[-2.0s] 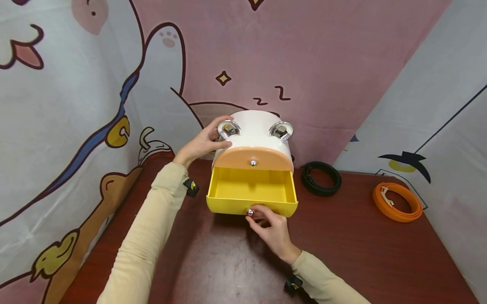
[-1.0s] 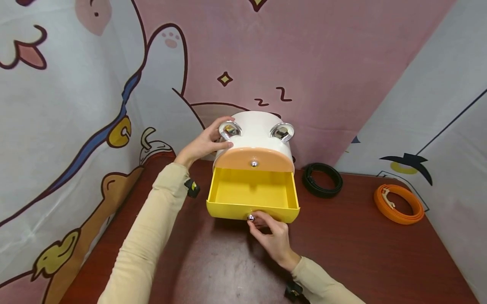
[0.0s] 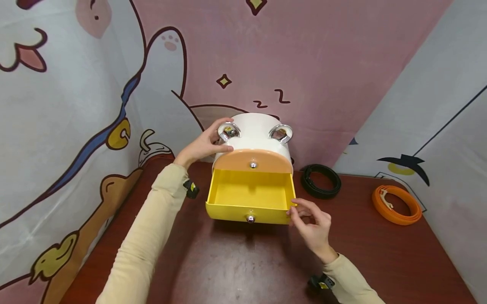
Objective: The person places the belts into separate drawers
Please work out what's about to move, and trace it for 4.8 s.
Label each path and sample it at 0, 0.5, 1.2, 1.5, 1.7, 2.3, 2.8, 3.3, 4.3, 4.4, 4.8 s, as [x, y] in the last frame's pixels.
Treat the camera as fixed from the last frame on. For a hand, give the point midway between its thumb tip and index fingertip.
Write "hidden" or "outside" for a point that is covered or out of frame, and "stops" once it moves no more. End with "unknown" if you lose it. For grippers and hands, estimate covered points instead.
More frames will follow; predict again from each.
coiled black belt: [320, 181] [320, 181] [320, 181] [320, 181] [320, 181] [321, 181] [318, 185] [315, 191] [314, 193] [314, 195] [318, 190]
right hand: [297, 204] [320, 186] [331, 176] [332, 177] [335, 180] [342, 184] [340, 185] [337, 187] [334, 182] [334, 182] [341, 178]

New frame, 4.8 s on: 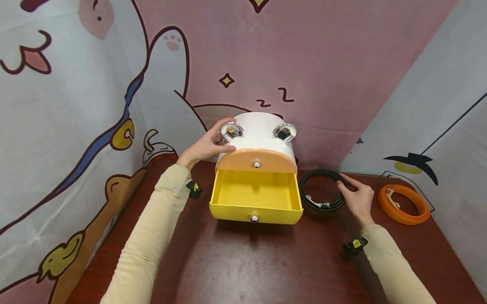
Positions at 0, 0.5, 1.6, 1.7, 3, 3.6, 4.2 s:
coiled black belt: [323, 190] [328, 184] [326, 176] [325, 176] [292, 189] [279, 194] [270, 195]
right hand: [346, 177] [353, 171] [353, 160] [350, 160] [313, 170] [298, 175] [290, 178]

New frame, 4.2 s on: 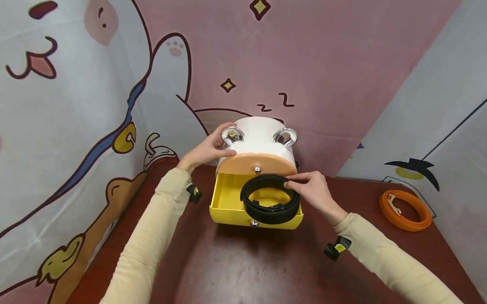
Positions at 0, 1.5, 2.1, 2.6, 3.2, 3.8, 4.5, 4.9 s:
coiled black belt: [270, 198] [257, 189] stops
right hand: [290, 182] [281, 180] [280, 180] [284, 182] [273, 197] [264, 217] [259, 227] [258, 226]

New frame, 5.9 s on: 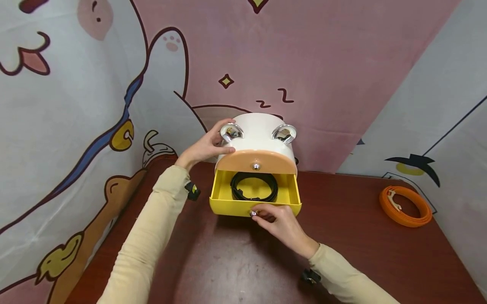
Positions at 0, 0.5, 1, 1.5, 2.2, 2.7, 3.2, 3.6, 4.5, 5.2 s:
yellow drawer: [255, 197] [256, 195] [254, 192] [254, 188] [255, 185] [256, 183] stops
right hand: [257, 217] [258, 215] [257, 208] [256, 201] [258, 195] [258, 192] [259, 189] [259, 185] [259, 187] [264, 194]

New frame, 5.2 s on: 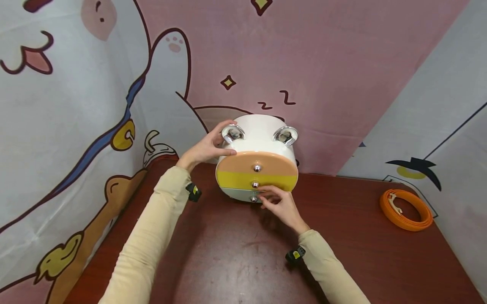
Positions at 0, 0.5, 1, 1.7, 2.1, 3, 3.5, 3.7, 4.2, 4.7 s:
right hand: [265, 196] [261, 200] [258, 202] [257, 200] [257, 199] [256, 200] [257, 202] [257, 204] [256, 211] [256, 215]

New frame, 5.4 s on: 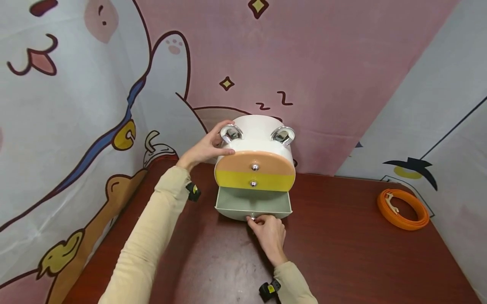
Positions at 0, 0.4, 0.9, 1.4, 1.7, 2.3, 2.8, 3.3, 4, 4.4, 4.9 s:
right hand: [255, 223] [255, 229] [254, 235] [253, 239] [258, 234] [274, 206] [297, 199] [322, 198] [362, 204] [385, 210] [415, 213]

